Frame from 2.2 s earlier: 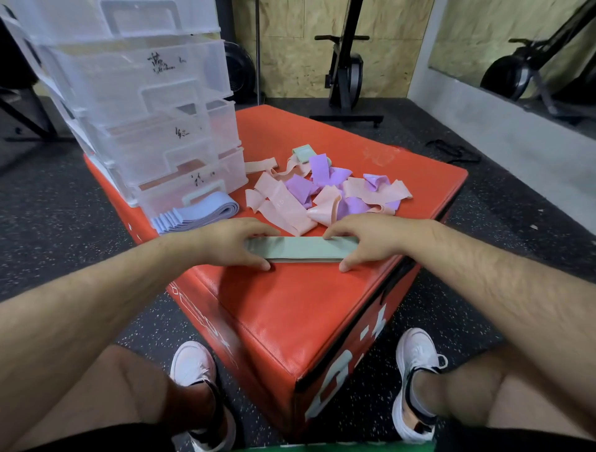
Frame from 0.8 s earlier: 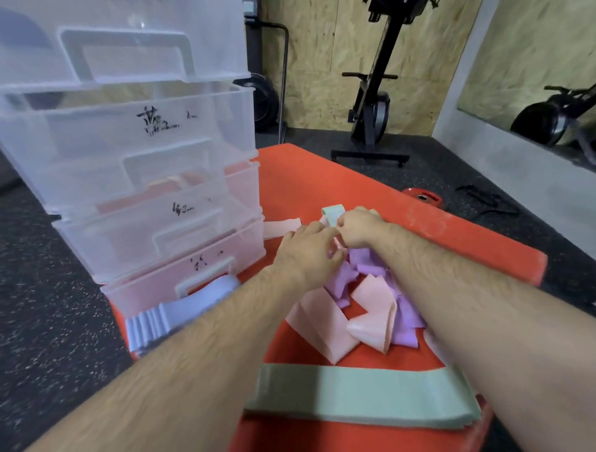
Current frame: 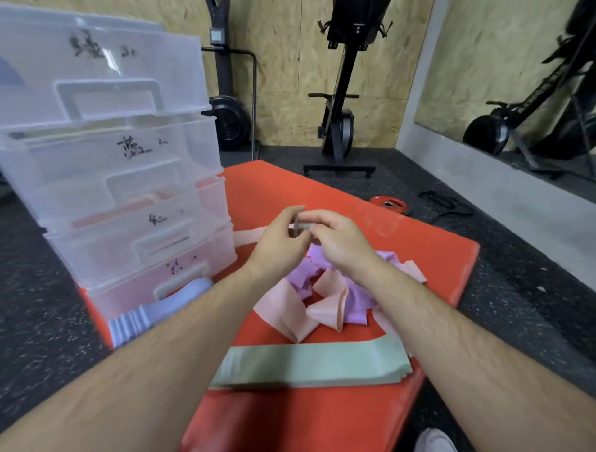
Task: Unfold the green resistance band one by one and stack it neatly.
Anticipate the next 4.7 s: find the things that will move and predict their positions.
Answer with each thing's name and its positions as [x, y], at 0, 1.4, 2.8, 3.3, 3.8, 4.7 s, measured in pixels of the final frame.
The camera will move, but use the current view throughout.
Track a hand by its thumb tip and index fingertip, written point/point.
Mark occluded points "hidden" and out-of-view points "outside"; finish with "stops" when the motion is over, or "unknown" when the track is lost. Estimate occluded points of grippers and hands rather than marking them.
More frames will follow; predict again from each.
stack of green resistance bands: [309, 364] [309, 364] [318, 372] [355, 365] [351, 364] [326, 374]
green resistance band: [302, 226] [301, 284] [322, 368] hidden hidden hidden
left hand: [306, 230]/[310, 208] [208, 276]/[219, 265] [265, 403]/[275, 352] [356, 388]/[361, 360] [336, 390]/[349, 361] [251, 398]/[257, 341]
right hand: [317, 229]/[299, 218] [381, 280]/[371, 262] [367, 349]/[361, 326] [393, 347]/[407, 355] [375, 352]/[374, 336] [335, 345]/[338, 336]

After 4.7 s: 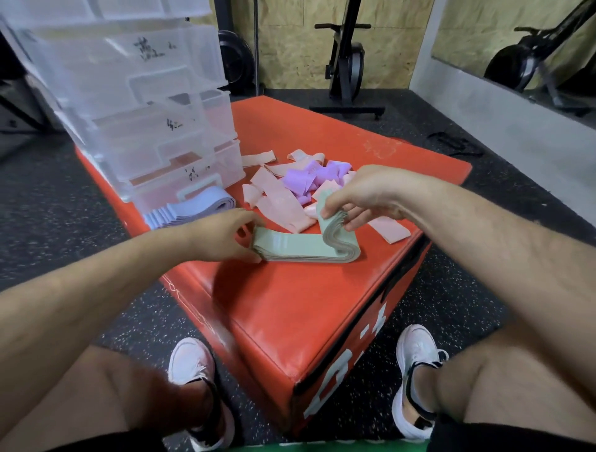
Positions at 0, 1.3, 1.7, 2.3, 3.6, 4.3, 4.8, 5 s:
stack of green resistance bands: [319, 246] [300, 244] [302, 245] [300, 252] [248, 202] [250, 180] [259, 180] [259, 174]
pile of pink and purple bands: [307, 186] [307, 186] [307, 186] [307, 186] [328, 184] [319, 200] [347, 192] [335, 195]
left hand: [260, 264]/[264, 229] [285, 260]/[283, 228] [295, 239]/[283, 238] [288, 256]/[284, 237] [255, 185]/[246, 180] [250, 156]/[240, 154] [260, 163]/[252, 158] [262, 156]/[255, 151]
right hand: [325, 217]/[328, 213] [305, 246]/[293, 225] [306, 248]/[302, 236] [317, 256]/[317, 237] [280, 199]/[266, 161] [282, 164]/[279, 165] [294, 192]/[282, 184] [324, 163]/[313, 149]

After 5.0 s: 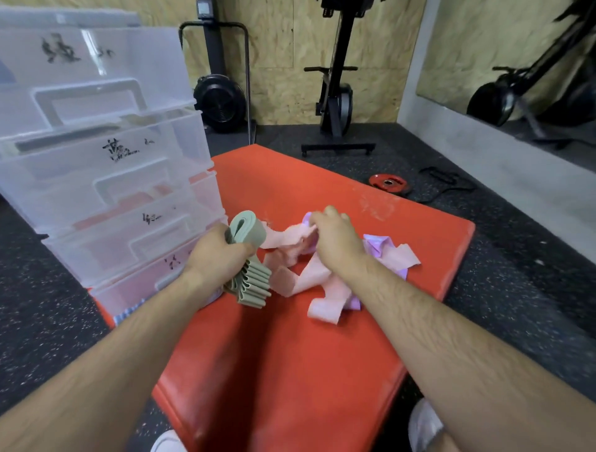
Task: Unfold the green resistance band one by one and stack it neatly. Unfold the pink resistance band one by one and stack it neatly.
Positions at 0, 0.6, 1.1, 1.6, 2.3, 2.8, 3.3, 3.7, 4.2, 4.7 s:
stack of green resistance bands: [249, 261] [233, 256] [234, 239] [244, 228] [218, 247] [222, 244] [231, 242] [238, 236] [249, 282] [249, 282]
pink resistance band: hidden hidden hidden hidden hidden hidden hidden hidden [331, 299] [328, 265]
pile of pink and purple bands: [333, 270] [337, 273] [350, 265] stops
left hand: [251, 245]/[244, 237] [247, 240]/[238, 235] [248, 232]/[247, 229] [231, 211]/[231, 228] [231, 272]/[236, 262] [240, 263]/[242, 247] [245, 262]/[245, 245] [273, 261]/[271, 247] [343, 291]/[335, 281] [323, 253]/[329, 249]
right hand: [321, 240]/[307, 224] [290, 222]/[287, 205] [242, 230]/[240, 246] [254, 227]/[255, 232] [245, 243]/[248, 234] [256, 245]/[246, 246] [264, 247]/[250, 240] [286, 248]/[275, 243] [367, 281]/[350, 280] [347, 272]/[335, 250]

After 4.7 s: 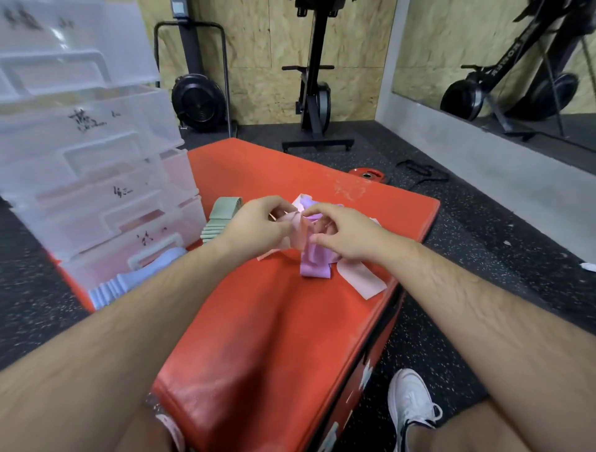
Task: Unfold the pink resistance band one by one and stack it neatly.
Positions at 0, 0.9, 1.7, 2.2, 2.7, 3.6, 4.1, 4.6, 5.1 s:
pink resistance band: [296, 231] [274, 205] [293, 237] [277, 262] [270, 242] [238, 251] [261, 303] [260, 309] [272, 308]
left hand: [290, 219]/[296, 215] [234, 196]/[243, 205] [258, 195]/[265, 194] [259, 161]/[263, 191] [264, 184]/[266, 194] [186, 225]/[187, 221] [192, 291]/[187, 287] [193, 307]/[188, 306] [285, 282]/[281, 284]
right hand: [314, 238]/[302, 218] [287, 195]/[286, 198] [292, 214]/[276, 202] [279, 196]/[278, 203] [274, 209]/[280, 201] [280, 269]/[289, 260] [333, 299]/[328, 282] [334, 299]/[330, 296] [386, 289]/[375, 278]

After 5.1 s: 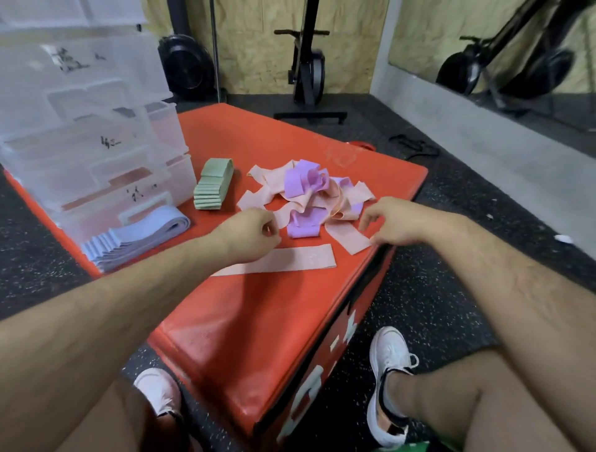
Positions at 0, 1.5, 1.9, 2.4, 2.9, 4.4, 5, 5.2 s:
pink resistance band: [345, 233] [331, 187] [313, 178] [272, 159] [263, 223] [265, 259] stops
pink resistance band: hidden hidden hidden hidden hidden hidden [316, 204] [318, 190]
left hand: [275, 237]/[271, 239] [340, 167]/[330, 175] [295, 149]/[292, 157] [210, 135]/[210, 143] [181, 219]/[176, 219] [261, 232]/[263, 221] [310, 210]/[313, 205] [313, 187]/[315, 173]
right hand: [371, 245]/[361, 234] [340, 183]/[340, 182] [326, 205]/[323, 197] [322, 175]/[332, 179] [331, 219]/[322, 208] [318, 224]/[311, 222] [325, 206]/[324, 212] [329, 189]/[318, 190]

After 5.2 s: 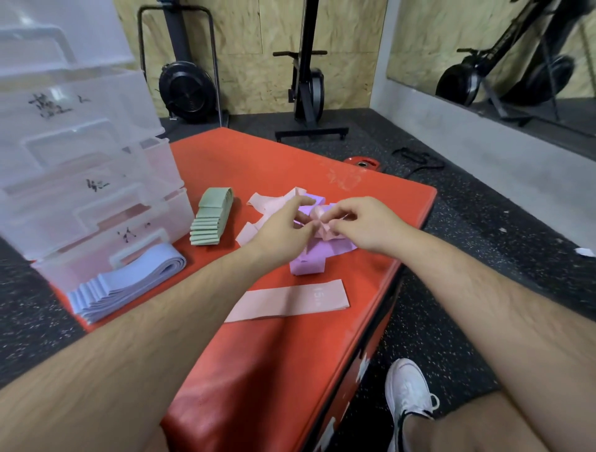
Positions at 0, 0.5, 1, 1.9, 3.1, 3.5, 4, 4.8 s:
pink resistance band: [321, 224] [316, 224] [301, 222] [260, 189] [259, 261] [248, 308] [248, 311] [259, 303]
pink resistance band: hidden hidden hidden hidden hidden [261, 252] [261, 252] [280, 250]
left hand: [316, 221]/[318, 206] [303, 213]/[304, 202] [300, 198]/[295, 207] [219, 163]/[221, 178] [173, 253]/[166, 254] [174, 298]/[161, 294] [170, 305]/[169, 308] [260, 248]/[261, 244]
right hand: [334, 223]/[321, 224] [339, 214]/[318, 201] [312, 214]/[313, 213] [308, 205]/[308, 203] [345, 246]/[342, 235] [330, 288]/[327, 283] [331, 293]/[327, 291] [307, 249]/[311, 251]

